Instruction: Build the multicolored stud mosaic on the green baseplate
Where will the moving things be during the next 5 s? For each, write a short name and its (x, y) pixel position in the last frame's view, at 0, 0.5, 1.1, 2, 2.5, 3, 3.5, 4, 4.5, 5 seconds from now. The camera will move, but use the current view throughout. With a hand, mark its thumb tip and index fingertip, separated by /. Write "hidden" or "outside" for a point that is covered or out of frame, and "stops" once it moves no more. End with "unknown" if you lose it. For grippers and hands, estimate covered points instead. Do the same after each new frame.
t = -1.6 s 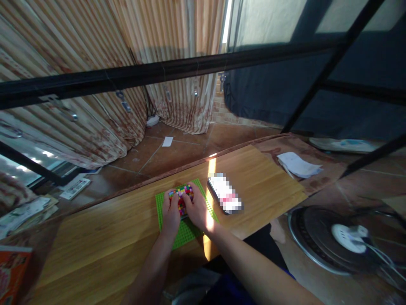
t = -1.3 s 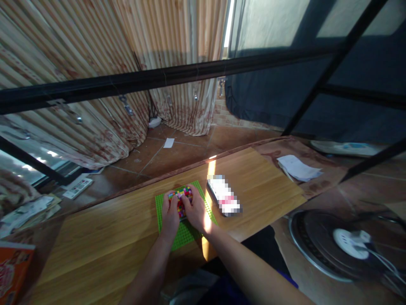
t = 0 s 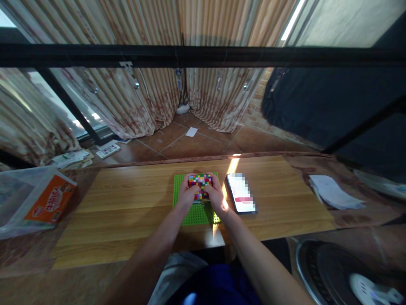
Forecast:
left hand: (199, 189)/(197, 178) (199, 188)/(197, 178) (198, 188)/(198, 178) (199, 186)/(198, 177) (196, 185)/(197, 178) (199, 185)/(197, 178) (197, 185)/(197, 177) (198, 179)/(198, 178) (199, 178)/(198, 177) (191, 177)/(197, 176)
right hand: (205, 188)/(205, 175) (204, 187)/(205, 175) (204, 188)/(205, 175) (203, 181)/(203, 177) (203, 181)/(203, 179) (203, 181)/(203, 179) (204, 179)/(203, 178) (204, 175)/(202, 181) (204, 175)/(202, 179) (210, 174)/(203, 179)

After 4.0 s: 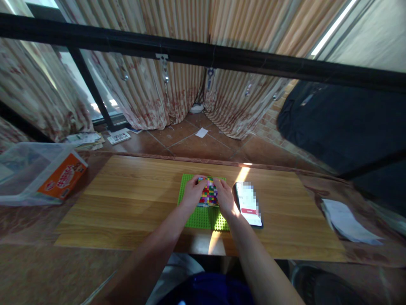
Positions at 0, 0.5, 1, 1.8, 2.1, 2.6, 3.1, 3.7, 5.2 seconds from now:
left hand: (208, 182)/(208, 181) (209, 181)/(208, 180) (202, 179)/(207, 179) (204, 178)/(208, 179) (196, 176)/(203, 174) (207, 186)/(206, 178) (209, 190)/(206, 179) (210, 192)/(206, 180) (212, 187)/(206, 177)
right hand: (215, 179)/(212, 184) (214, 179)/(211, 183) (221, 179)/(212, 183) (219, 179)/(211, 181) (223, 178)/(211, 180) (220, 181)/(213, 177) (212, 190)/(215, 176) (212, 191)/(214, 178) (213, 187)/(214, 177)

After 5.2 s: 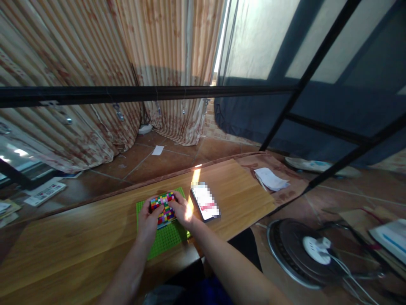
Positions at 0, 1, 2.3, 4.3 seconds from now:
left hand: (165, 204)/(159, 198) (168, 217)/(154, 198) (162, 218)/(155, 201) (165, 213)/(158, 205)
right hand: (169, 204)/(167, 193) (166, 217)/(168, 193) (170, 211)/(169, 195) (169, 210)/(170, 199)

